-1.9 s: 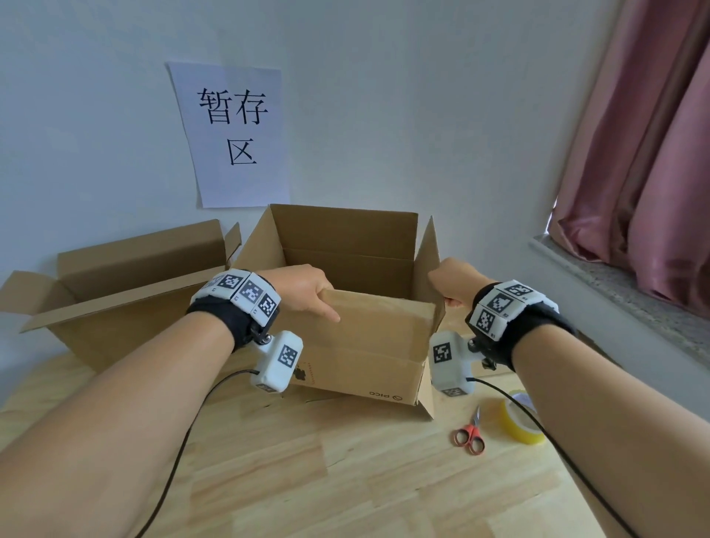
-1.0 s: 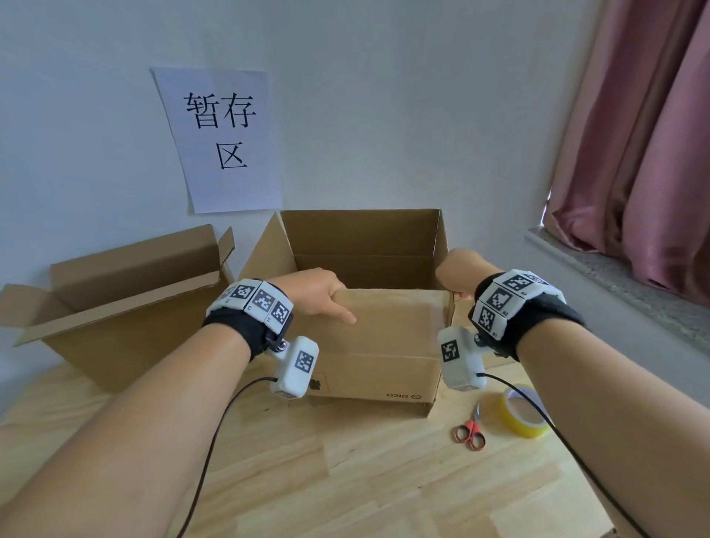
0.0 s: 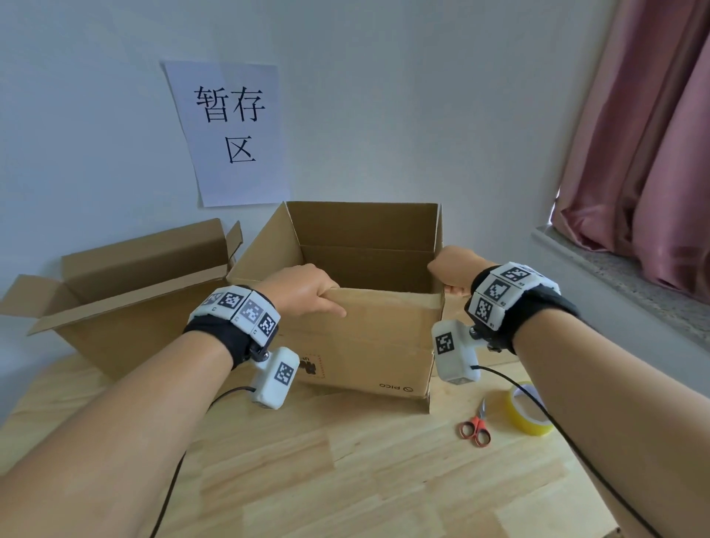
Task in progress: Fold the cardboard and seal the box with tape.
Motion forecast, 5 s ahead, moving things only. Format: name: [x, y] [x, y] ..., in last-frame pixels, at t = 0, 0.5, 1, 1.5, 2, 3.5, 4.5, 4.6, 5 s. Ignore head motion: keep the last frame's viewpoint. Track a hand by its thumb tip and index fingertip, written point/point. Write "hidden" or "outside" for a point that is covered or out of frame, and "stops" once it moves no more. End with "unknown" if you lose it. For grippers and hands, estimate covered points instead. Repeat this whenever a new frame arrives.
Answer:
brown cardboard box with printed logo: [355, 302] [341, 304] [346, 298] [343, 301] [320, 324] [360, 363] [327, 384] [331, 386] [337, 380]
left hand: [347, 310]/[322, 312] [302, 322]/[345, 313] [309, 296]/[323, 307] [350, 298]/[372, 304] [349, 325]/[375, 333] [360, 364]/[358, 362] [331, 395]/[330, 390] [351, 378]/[339, 383] [361, 291]/[370, 286]
right hand: [430, 273]/[436, 280] [380, 278]/[388, 253] [425, 263]/[433, 251] [392, 251]/[398, 263] [352, 294]/[364, 275] [437, 331]/[440, 340] [374, 358]/[386, 364] [378, 356]/[388, 361] [386, 353]/[397, 356]

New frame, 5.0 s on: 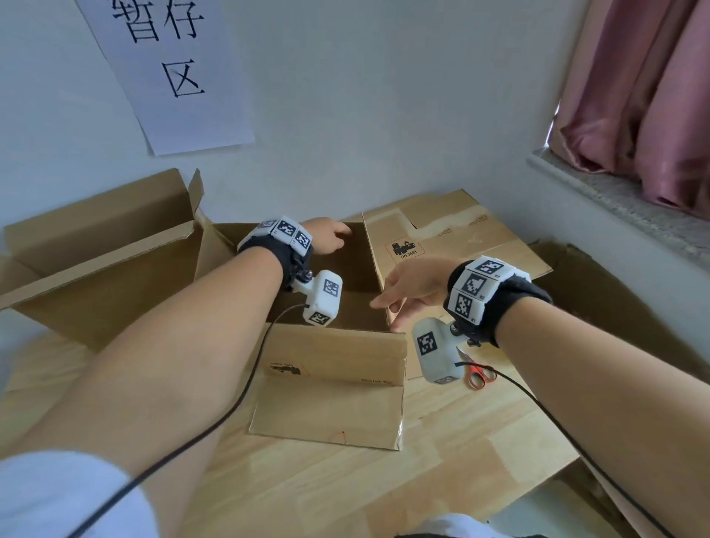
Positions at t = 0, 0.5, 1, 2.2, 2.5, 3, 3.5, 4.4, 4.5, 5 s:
brown cardboard box with printed logo: [322, 338] [326, 333] [311, 340] [317, 354] [318, 354] [321, 349] [323, 354] [327, 340] [328, 339] [324, 334]
left hand: [340, 241]/[350, 234] [341, 236]/[348, 210] [343, 316]/[347, 299] [328, 358]/[339, 361] [327, 358]/[339, 358] [242, 299]/[232, 266] [329, 376]/[314, 350] [310, 325]/[289, 271] [301, 336]/[271, 286] [275, 323]/[237, 303]
right hand: [371, 307]/[383, 308] [356, 306]/[373, 305] [410, 311]/[361, 320] [412, 345]/[385, 322] [407, 348]/[380, 323] [401, 349]/[380, 316] [390, 345]/[380, 315] [413, 331]/[395, 305] [419, 328]/[402, 302] [364, 238]/[377, 195]

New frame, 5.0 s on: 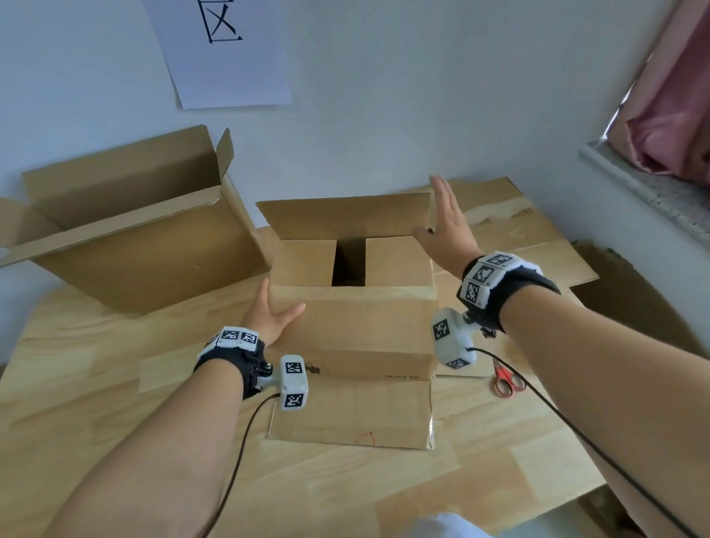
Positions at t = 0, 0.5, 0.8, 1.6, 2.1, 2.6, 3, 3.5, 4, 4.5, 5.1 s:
brown cardboard box with printed logo: [353, 322] [355, 322] [358, 323] [397, 328] [400, 329] [399, 330] [401, 332] [401, 329] [403, 329] stops
left hand: [304, 305]/[264, 278] [307, 305]/[259, 280] [296, 270]/[264, 279] [318, 283]/[306, 283] [315, 286]/[310, 285] [316, 286]/[309, 284] [397, 369]/[380, 289] [395, 376]/[385, 292] [419, 328]/[402, 281] [424, 308]/[418, 277] [421, 307]/[416, 277]
right hand: [413, 226]/[434, 178] [418, 276]/[439, 264] [418, 278]/[428, 289] [477, 279]/[471, 283] [474, 282]/[479, 274] [467, 287]/[469, 264] [470, 288]/[469, 265] [470, 289]/[468, 266] [470, 292]/[469, 267] [485, 292]/[489, 273] [564, 374]/[562, 357]

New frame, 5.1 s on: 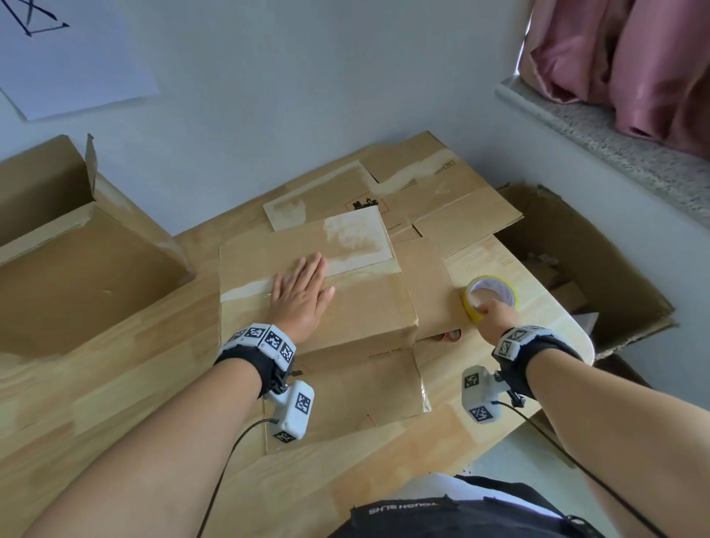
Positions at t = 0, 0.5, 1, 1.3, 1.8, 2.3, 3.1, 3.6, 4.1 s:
brown cardboard box with printed logo: [324, 313] [325, 313] [321, 319] [321, 318] [310, 318] [309, 316] [309, 314] [316, 324] [316, 324]
yellow tape roll: [489, 298] [442, 229] [355, 249] [349, 253] [350, 253] [345, 249] [325, 266] [333, 264] [343, 266]
left hand: [330, 287]/[324, 257] [328, 288]/[322, 258] [328, 287]/[321, 258] [328, 287]/[321, 258] [239, 288]/[211, 265] [219, 288]/[216, 277] [224, 289]/[216, 278] [323, 264]/[321, 239] [314, 264]/[316, 257]
right hand: [484, 320]/[483, 303] [450, 219]/[452, 236] [372, 227]/[382, 258] [362, 218]/[365, 249] [362, 219]/[365, 231] [361, 215]/[363, 249] [330, 222]/[349, 252] [336, 221]/[357, 252] [329, 237]/[335, 251]

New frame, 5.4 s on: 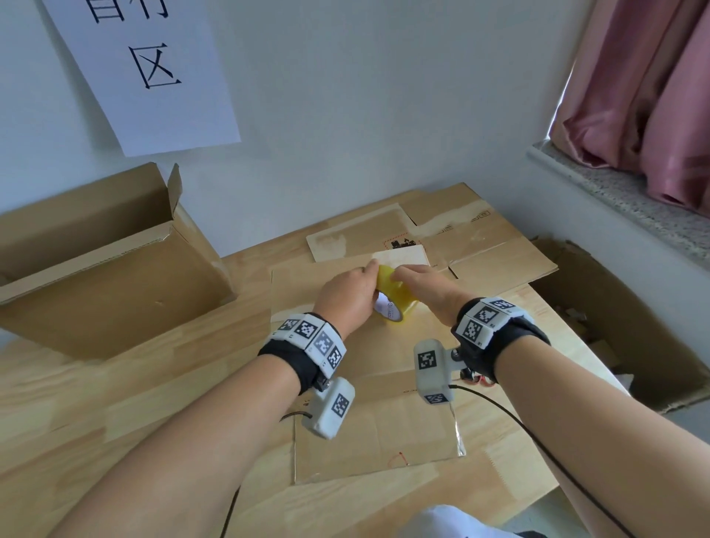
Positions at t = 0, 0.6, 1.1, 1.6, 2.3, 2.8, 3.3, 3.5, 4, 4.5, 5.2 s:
yellow tape roll: [393, 294] [379, 287] [376, 292] [381, 287] [381, 295] [378, 297] [379, 300] [379, 297] [379, 298] [370, 293] [370, 301]
left hand: [366, 285]/[374, 257] [350, 279]/[359, 272] [346, 278]/[355, 268] [369, 286]/[369, 288] [349, 286]/[364, 261] [348, 290]/[362, 264] [348, 293]/[361, 266] [346, 293]/[360, 265] [346, 294]/[358, 265] [343, 286]/[355, 267] [362, 284]/[365, 285]
right hand: [392, 274]/[388, 287] [392, 285]/[392, 291] [388, 282]/[382, 288] [401, 281]/[395, 290] [395, 286]/[403, 295] [395, 288]/[386, 295] [394, 290]/[398, 292] [402, 309]/[387, 297] [393, 289]/[391, 291] [379, 316]/[365, 297] [365, 302]/[356, 299]

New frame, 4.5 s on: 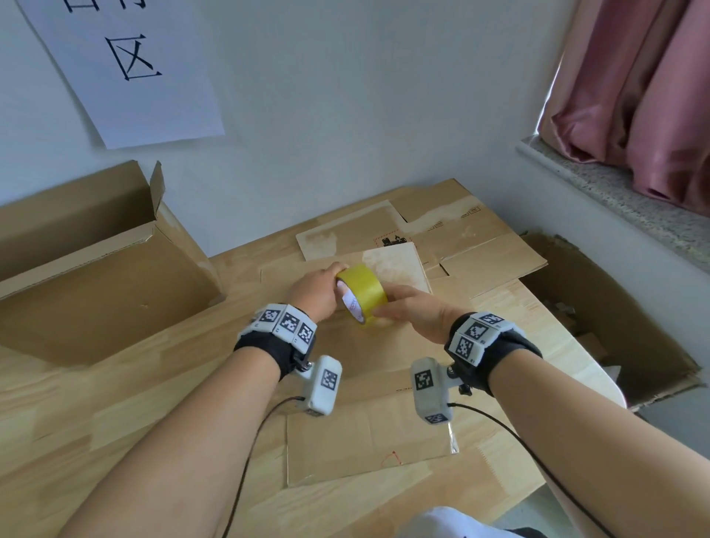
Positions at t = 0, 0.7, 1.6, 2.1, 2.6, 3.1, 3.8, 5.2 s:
left hand: [333, 286]/[345, 266] [352, 284]/[355, 285] [349, 286]/[349, 288] [316, 250]/[316, 243] [364, 279]/[369, 266] stops
right hand: [370, 317]/[356, 298] [355, 302]/[347, 299] [356, 300]/[351, 299] [355, 300]/[349, 299] [366, 283]/[357, 292] [375, 290]/[368, 297] [385, 309]/[370, 305] [381, 292]/[374, 299]

